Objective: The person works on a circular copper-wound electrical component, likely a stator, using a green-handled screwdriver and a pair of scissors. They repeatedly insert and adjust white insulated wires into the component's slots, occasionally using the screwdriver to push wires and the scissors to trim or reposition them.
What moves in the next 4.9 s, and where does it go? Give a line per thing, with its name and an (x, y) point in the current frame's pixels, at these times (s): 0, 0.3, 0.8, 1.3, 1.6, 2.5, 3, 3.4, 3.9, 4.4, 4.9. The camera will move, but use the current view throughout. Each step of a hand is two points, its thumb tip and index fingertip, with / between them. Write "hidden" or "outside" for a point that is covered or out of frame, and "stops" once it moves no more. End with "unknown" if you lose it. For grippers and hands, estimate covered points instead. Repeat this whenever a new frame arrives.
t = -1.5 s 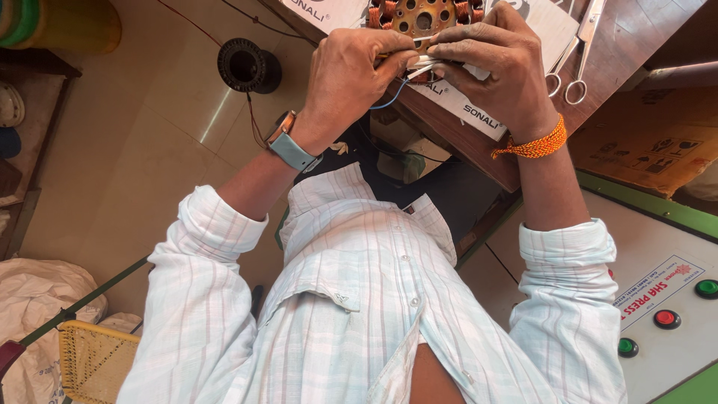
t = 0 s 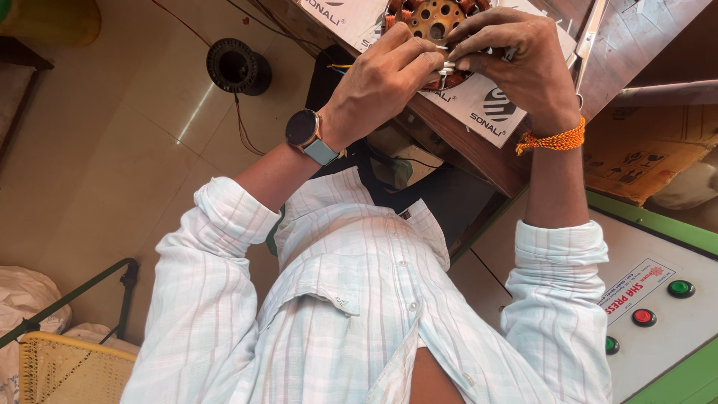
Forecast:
bundle of white-sleeved colored lead wires: (447, 68) (446, 64) (448, 63) (452, 67) (465, 57) (477, 68) (469, 44) (463, 24) (477, 42) (477, 51) (478, 57)
left hand: (432, 74)/(441, 53) (428, 76)/(443, 56) (447, 69)/(448, 29) (450, 69)/(445, 27) (466, 72)/(463, 42) (463, 63)/(455, 59) (473, 96)/(466, 95) (445, 36)/(433, 34) (463, 49)/(458, 40) (468, 53)/(460, 44) (474, 58)/(473, 48)
right hand: (462, 61)/(456, 52) (457, 63)/(456, 52) (453, 66)/(455, 47) (461, 66)/(457, 45) (471, 66)/(473, 44) (522, 29)/(516, 14) outside (499, 54)/(499, 30) (488, 54)/(502, 32) (493, 54)/(495, 40) (487, 57)/(492, 48)

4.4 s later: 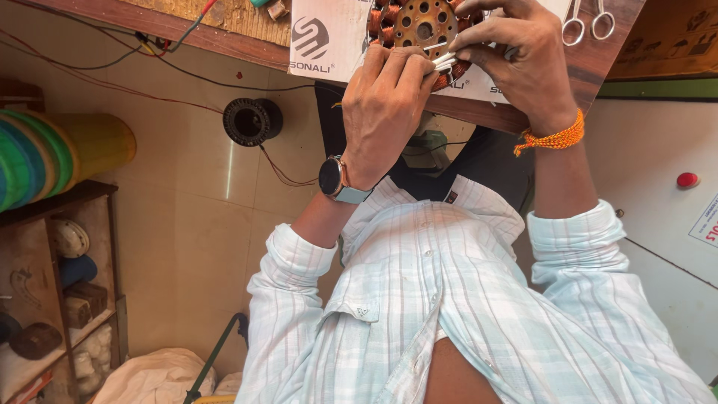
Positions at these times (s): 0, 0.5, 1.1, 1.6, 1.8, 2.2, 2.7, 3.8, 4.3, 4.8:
bundle of white-sleeved colored lead wires: (444, 62) (448, 66) (436, 66) (438, 63) (463, 60) (468, 99) (457, 89) (450, 77) (457, 73) (465, 69)
left hand: (436, 70)/(424, 69) (444, 71)/(438, 65) (441, 73)/(425, 61) (333, 79)/(332, 67) unknown
right hand: (462, 53)/(458, 43) (458, 56)/(459, 49) (444, 68)/(439, 55) (458, 57)/(449, 47) (484, 63)/(478, 54) (474, 93)/(476, 88) (466, 85)/(468, 80) (463, 76)/(465, 65) (464, 82)/(469, 71) (573, 209)/(571, 209)

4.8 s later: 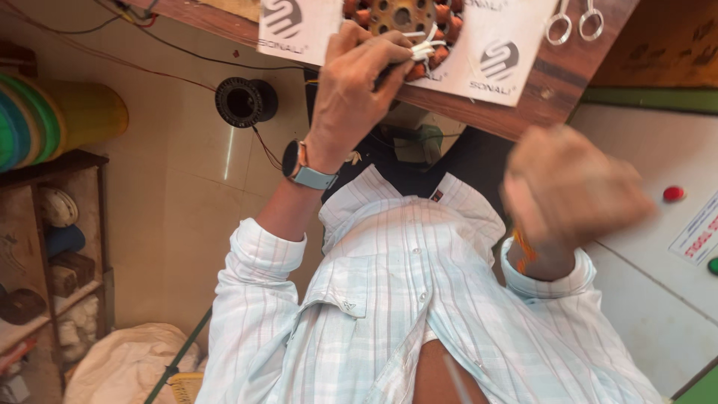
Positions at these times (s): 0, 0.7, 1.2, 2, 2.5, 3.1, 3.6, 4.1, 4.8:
white cable tie: (457, 379) (510, 151) (451, 82) (454, 92) (456, 99) (411, 98) (409, 74) (402, 87) (403, 88)
left hand: (408, 66)/(404, 59) (410, 59)/(410, 51) (402, 62)/(403, 49) (403, 61)/(406, 47) (405, 63)/(409, 48) stops
right hand: (509, 218)/(510, 218) (508, 221)/(502, 220) (453, 43)/(458, 11) (474, 106)/(493, 105) (453, 143)/(479, 139) (403, 132)/(425, 134) (401, 85)/(417, 85) (388, 123)/(398, 113) (398, 117)/(402, 108)

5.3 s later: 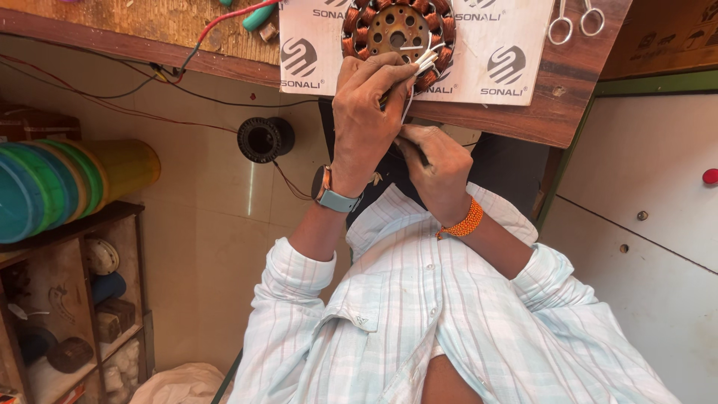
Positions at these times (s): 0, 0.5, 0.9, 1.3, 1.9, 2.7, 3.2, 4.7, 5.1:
white cable tie: (407, 105) (423, 109) (415, 121) (413, 117) (411, 86) (413, 91) (416, 50) (381, 48) (397, 56)
bundle of white-sleeved colored lead wires: (425, 62) (427, 66) (427, 67) (424, 68) (426, 68) (423, 69) (426, 65) (413, 64) (420, 82)
left hand: (409, 80)/(412, 63) (410, 83)/(412, 68) (411, 86)/(414, 70) (409, 85)/(411, 71) (409, 87)/(414, 71) (407, 88)/(409, 71) (410, 84)/(414, 66) (409, 78)/(401, 66) (413, 89)/(405, 81)
right hand: (401, 136)/(401, 127) (428, 133)/(436, 128) (406, 150)/(421, 151) (411, 156)/(424, 157) (415, 121)/(424, 117) (420, 114)/(434, 120) (420, 95)/(433, 104) (425, 55)/(419, 47) (434, 79)/(424, 68)

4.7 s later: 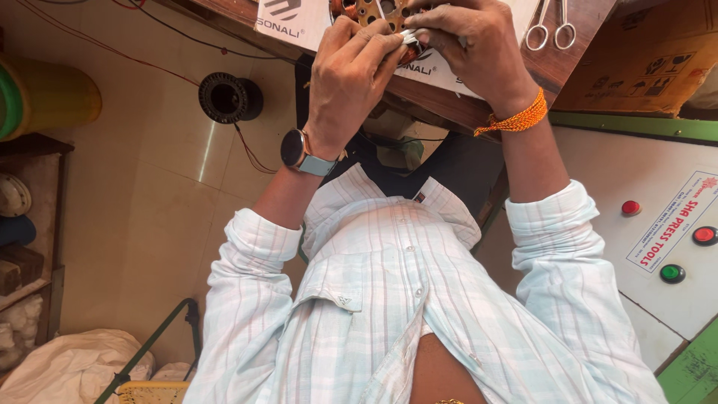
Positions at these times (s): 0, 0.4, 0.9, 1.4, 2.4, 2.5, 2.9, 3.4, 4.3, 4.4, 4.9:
white cable tie: (380, 10) (395, 25) (400, 34) (408, 42) (415, 44) (416, 44) (419, 45) (420, 31) (408, 69) (407, 73) (400, 93)
bundle of white-sleeved colored lead wires: (408, 37) (411, 58) (417, 64) (419, 65) (417, 71) (417, 73) (420, 71) (409, 69) (434, 70) (436, 71) (428, 68)
left hand: (401, 51)/(396, 35) (402, 64)/(397, 53) (404, 72)/(398, 60) (407, 77)/(400, 61) (406, 78)/(399, 68) (406, 81)/(400, 70) (409, 81)/(401, 68) (409, 78)/(404, 65) (420, 74)/(414, 61) (419, 74)/(410, 59) (412, 71)/(406, 57)
right hand: (422, 31)/(418, 20) (426, 59)/(419, 44) (422, 33)/(405, 15) (434, 22)/(424, 8) (427, 62)/(428, 43) (421, 60)/(424, 50) (433, 47)/(433, 31) (420, 75)/(418, 65) (406, 111)/(406, 102) (416, 113)/(419, 100) (400, 114)/(395, 112)

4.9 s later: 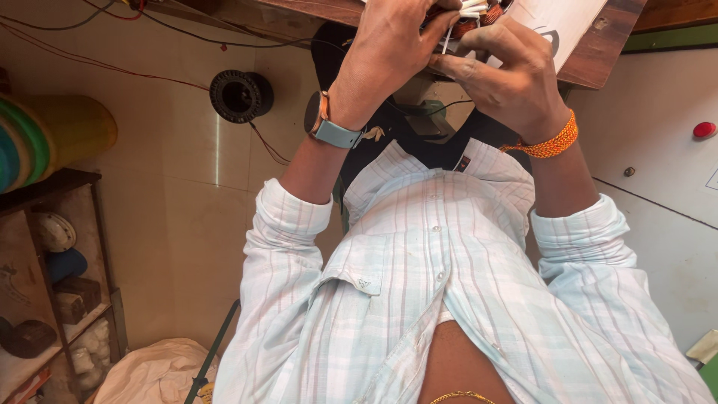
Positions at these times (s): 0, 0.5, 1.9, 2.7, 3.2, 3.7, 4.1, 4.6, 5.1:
white cable tie: (447, 42) (446, 48) (442, 68) (454, 60) (465, 52) (463, 56) (457, 62) (514, 66) (488, 73)
bundle of white-sleeved colored lead wires: (472, 8) (468, 9) (479, 22) (472, 26) (479, 21) (483, 17) (487, 23) stops
left hand: (454, 17)/(446, 1) (451, 18)/(445, 6) (460, 29)/(457, 17) (456, 32)/(455, 18) (461, 30)/(455, 20) (462, 29)/(460, 16) stops
right hand: (447, 66)/(444, 64) (437, 78)/(448, 75) (429, 102)/(441, 79) (455, 86)/(464, 76) (457, 74)/(466, 67) (461, 73)/(469, 75) (439, 94)/(445, 89) (493, 121)/(503, 110) (453, 130)/(465, 124)

